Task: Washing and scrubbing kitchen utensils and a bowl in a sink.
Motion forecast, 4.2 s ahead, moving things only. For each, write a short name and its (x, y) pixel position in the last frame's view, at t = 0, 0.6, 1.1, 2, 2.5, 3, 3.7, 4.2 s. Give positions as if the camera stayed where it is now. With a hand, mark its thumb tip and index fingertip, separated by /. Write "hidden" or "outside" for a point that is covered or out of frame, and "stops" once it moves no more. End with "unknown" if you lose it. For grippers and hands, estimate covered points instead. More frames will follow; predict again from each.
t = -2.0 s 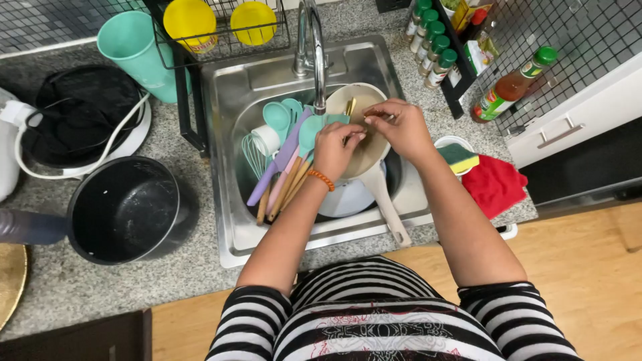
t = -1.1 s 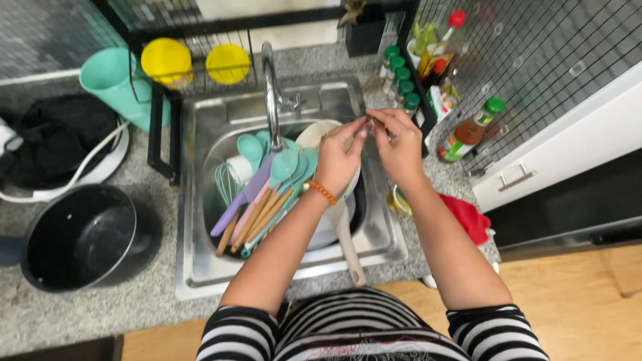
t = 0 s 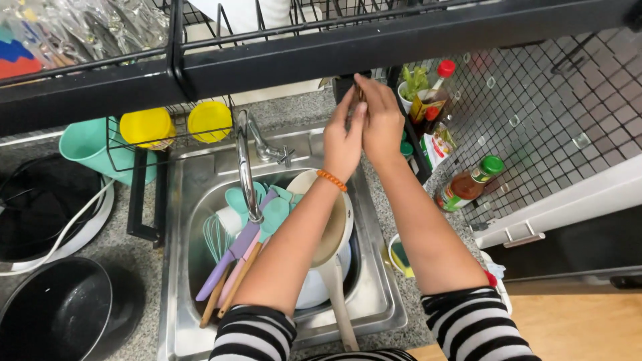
gold fork: hidden hidden hidden hidden (307, 215) (298, 217) (321, 255) (365, 281)
left hand: (363, 106)/(354, 86) (358, 82)/(360, 74) (358, 134)/(341, 114) (289, 263)/(291, 253) (283, 263)/(289, 256) (281, 261)/(284, 253) (330, 258)/(333, 259) (376, 271)/(386, 267)
right hand: (364, 100)/(359, 76) (361, 78)/(365, 78) (352, 132)/(350, 116) (294, 259)/(289, 251) (300, 256)/(298, 249) (288, 248)/(288, 245) (356, 247)/(352, 232) (409, 258)/(403, 251)

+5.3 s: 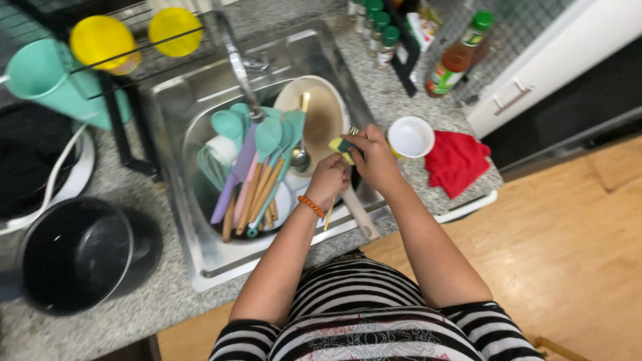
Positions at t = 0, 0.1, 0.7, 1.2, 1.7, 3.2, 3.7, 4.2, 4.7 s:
gold fork: (340, 175) (326, 187) (286, 186) (285, 181) (288, 181) (290, 180) (291, 174) (287, 164) (302, 169)
yellow and green sponge: (344, 148) (329, 150) (333, 129) (319, 139) (300, 149) (312, 152) (313, 137) (307, 142) (320, 152)
left hand: (345, 162)/(349, 165) (335, 168)/(341, 166) (295, 176)/(302, 170) (294, 169)/(298, 166) (296, 176)/(299, 165) (299, 175)/(300, 178) (294, 177)/(294, 180) (293, 169)/(293, 174) (307, 177)/(309, 179)
right hand: (352, 151)/(344, 138) (342, 154)/(329, 141) (334, 132)/(328, 120) (318, 143)/(316, 125) (300, 149)/(298, 138) (304, 147)/(301, 149) (302, 136)/(303, 135) (307, 144)/(295, 148) (309, 150)/(307, 155)

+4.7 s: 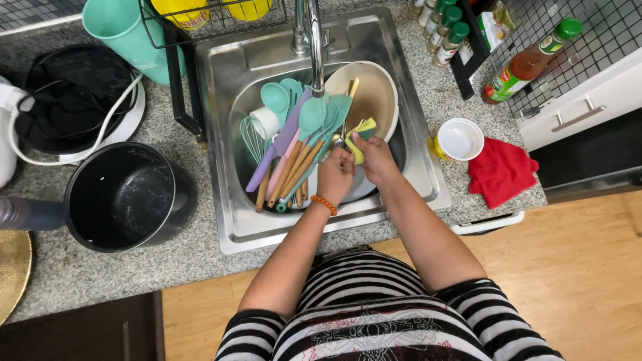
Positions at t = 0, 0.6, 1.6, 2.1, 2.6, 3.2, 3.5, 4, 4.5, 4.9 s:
gold fork: (346, 150) (358, 143) (335, 149) (330, 157) (324, 151) (319, 153) (298, 149) (313, 157) (337, 157) (333, 152)
yellow and green sponge: (360, 138) (368, 118) (330, 138) (322, 152) (324, 153) (326, 159) (338, 166) (347, 144) (356, 146) (366, 132)
left hand: (349, 159)/(351, 161) (354, 159)/(355, 168) (320, 135)/(331, 127) (308, 140)/(313, 133) (301, 136)/(307, 132) (305, 145)/(311, 140) (277, 137)/(284, 139) (318, 149)/(326, 150) (346, 158)/(347, 166) (343, 149)/(339, 160)
right hand: (355, 133)/(351, 138) (366, 112)/(360, 122) (330, 143)/(326, 137) (318, 150)/(325, 161) (321, 151)/(333, 164) (323, 158)/(332, 171) (332, 164)/(344, 178) (349, 145)/(347, 153) (353, 145)/(353, 141) (366, 129)/(373, 129)

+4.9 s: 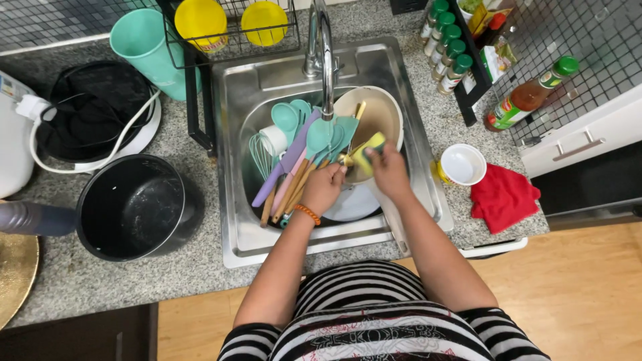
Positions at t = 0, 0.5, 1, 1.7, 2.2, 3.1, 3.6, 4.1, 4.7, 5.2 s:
gold fork: (336, 170) (333, 166) (346, 168) (340, 162) (363, 160) (368, 136) (334, 157) (321, 165) (303, 163) (332, 173)
yellow and green sponge: (368, 152) (372, 144) (365, 155) (372, 151) (378, 144) (370, 145) (341, 160) (328, 170) (339, 169) (348, 158)
left hand: (345, 169)/(341, 179) (336, 159)/(338, 161) (352, 165)/(351, 163) (344, 160)/(341, 165) (358, 173)/(360, 178) (357, 163)/(357, 161) (332, 146)/(345, 144) (308, 154)/(315, 150) (276, 150)/(287, 148) (336, 170)/(340, 171)
right hand: (368, 150)/(375, 150) (370, 139)/(368, 136) (363, 145)/(368, 153) (380, 137)/(365, 141) (384, 133)/(371, 137) (367, 143)/(361, 148) (337, 163)/(332, 155) (324, 173)/(337, 174) (336, 176)/(348, 177) (341, 160)/(345, 144)

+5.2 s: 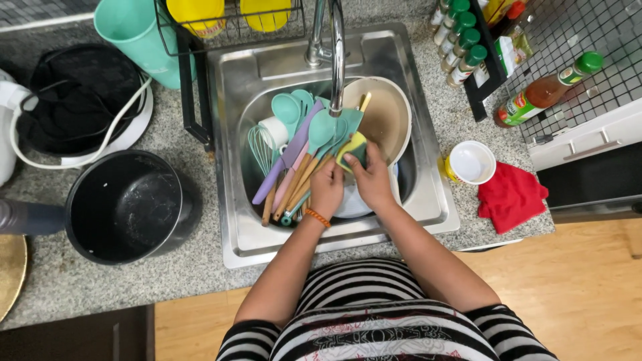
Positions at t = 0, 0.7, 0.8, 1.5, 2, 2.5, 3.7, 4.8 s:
gold fork: (336, 168) (365, 166) (378, 163) (401, 169) (344, 169) (325, 160) (332, 160) (336, 152)
yellow and green sponge: (352, 151) (434, 134) (446, 136) (471, 144) (470, 157) stops
left hand: (341, 165)/(345, 166) (371, 161)/(376, 164) (383, 160)/(387, 160) (409, 159)/(419, 158) (347, 155)/(356, 159) (330, 154)/(339, 155) (335, 158)/(344, 163) (339, 153)/(346, 156)
right hand: (347, 156)/(352, 139) (429, 136)/(447, 121) (445, 146)/(468, 120) (457, 154)/(475, 131) (350, 130)/(348, 116) (323, 126)/(321, 121) (328, 131)/(330, 133) (331, 131)/(324, 128)

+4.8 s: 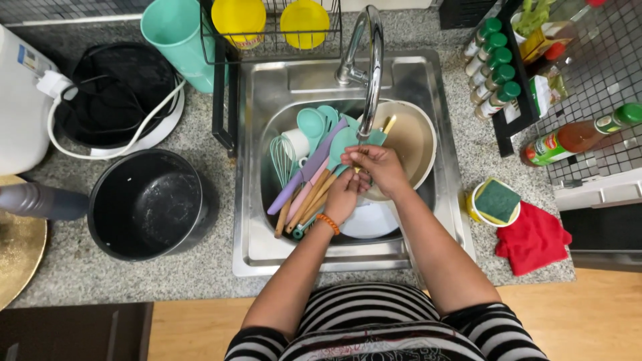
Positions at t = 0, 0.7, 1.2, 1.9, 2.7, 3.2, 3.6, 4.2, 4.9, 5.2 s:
gold fork: (356, 174) (358, 168) (364, 175) (366, 179) (371, 181) (369, 190) (367, 189) (351, 164) (352, 154) (350, 147)
left hand: (358, 175)/(366, 179) (355, 159)/(359, 161) (359, 156)/(356, 151) (354, 151)/(356, 148) (354, 147)/(355, 144) (356, 147)/(352, 160) (363, 159)/(364, 150) (341, 141)/(341, 140) (337, 137)/(338, 133) (347, 142)/(351, 138)
right hand: (354, 154)/(347, 150) (357, 150)/(353, 147) (359, 169)/(355, 159) (360, 169)/(351, 167) (364, 172)/(355, 171) (363, 175)/(357, 172) (363, 167)/(357, 169) (349, 148)/(344, 150) (351, 149)/(348, 146) (352, 144)/(349, 145)

